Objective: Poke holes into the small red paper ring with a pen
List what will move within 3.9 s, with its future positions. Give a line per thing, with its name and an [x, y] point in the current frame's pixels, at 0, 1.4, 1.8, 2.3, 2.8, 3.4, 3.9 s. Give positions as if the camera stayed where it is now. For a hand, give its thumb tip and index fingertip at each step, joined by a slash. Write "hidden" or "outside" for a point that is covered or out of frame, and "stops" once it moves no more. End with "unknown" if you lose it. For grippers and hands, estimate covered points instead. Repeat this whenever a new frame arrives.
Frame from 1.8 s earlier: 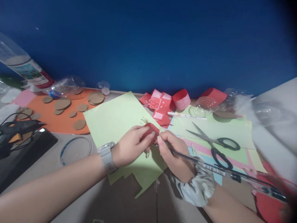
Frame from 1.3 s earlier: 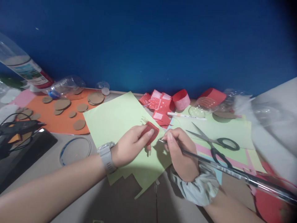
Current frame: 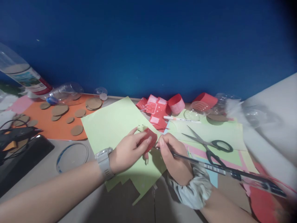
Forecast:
black pen: [215, 169] [215, 168] [216, 169] [212, 171] [214, 171] [212, 174] [211, 174]

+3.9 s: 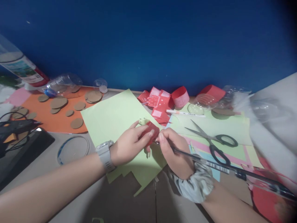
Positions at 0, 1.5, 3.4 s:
small red paper ring: [153, 130] [153, 130] [153, 121]
black pen: [218, 168] [214, 172] [206, 152]
right hand: [159, 134]/[160, 146] [155, 138]/[157, 149] [161, 122]/[162, 131]

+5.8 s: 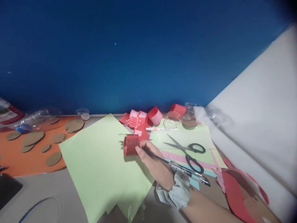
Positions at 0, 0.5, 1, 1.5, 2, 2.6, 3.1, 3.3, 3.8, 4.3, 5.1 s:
small red paper ring: [131, 145] [134, 144] [128, 145] [111, 117] [131, 145] stops
black pen: [175, 167] [181, 167] [179, 160] [183, 169] [184, 159] [175, 161] [172, 156] stops
right hand: [135, 150]/[141, 155] [139, 144]/[143, 152] [140, 143]/[140, 154] [141, 145]/[141, 154] [154, 139]/[149, 150] [141, 147]/[144, 154] [140, 146]/[145, 154] [140, 146]/[144, 154] stops

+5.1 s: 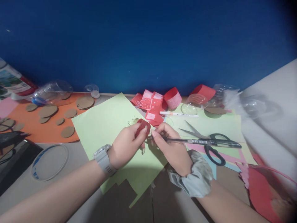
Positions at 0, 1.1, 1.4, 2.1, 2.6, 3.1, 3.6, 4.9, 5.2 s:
small red paper ring: [144, 127] [141, 122] [141, 121] [142, 125] [142, 124] [144, 127] stops
black pen: [194, 141] [209, 147] [208, 145] [202, 160] [204, 151] [198, 146] stops
left hand: [147, 128]/[144, 138] [144, 120]/[149, 126] [145, 121]/[152, 128] [146, 123]/[148, 136] [145, 121]/[149, 132] [146, 125]/[145, 139] [146, 127]/[144, 138] stops
right hand: [152, 130]/[157, 138] [169, 124]/[168, 135] [167, 124]/[165, 134] [161, 124]/[160, 126] [163, 123]/[159, 132] [160, 124]/[160, 134] [156, 127]/[158, 136] stops

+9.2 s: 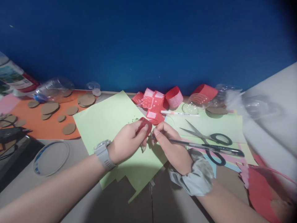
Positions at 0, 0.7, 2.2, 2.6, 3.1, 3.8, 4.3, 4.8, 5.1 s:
black pen: [196, 145] [196, 146] [197, 152] [197, 154] stops
right hand: [155, 128]/[158, 138] [155, 128]/[158, 138] [153, 131]/[156, 140] [152, 132]/[155, 141] [153, 132]/[156, 141] [151, 134]/[154, 142] stops

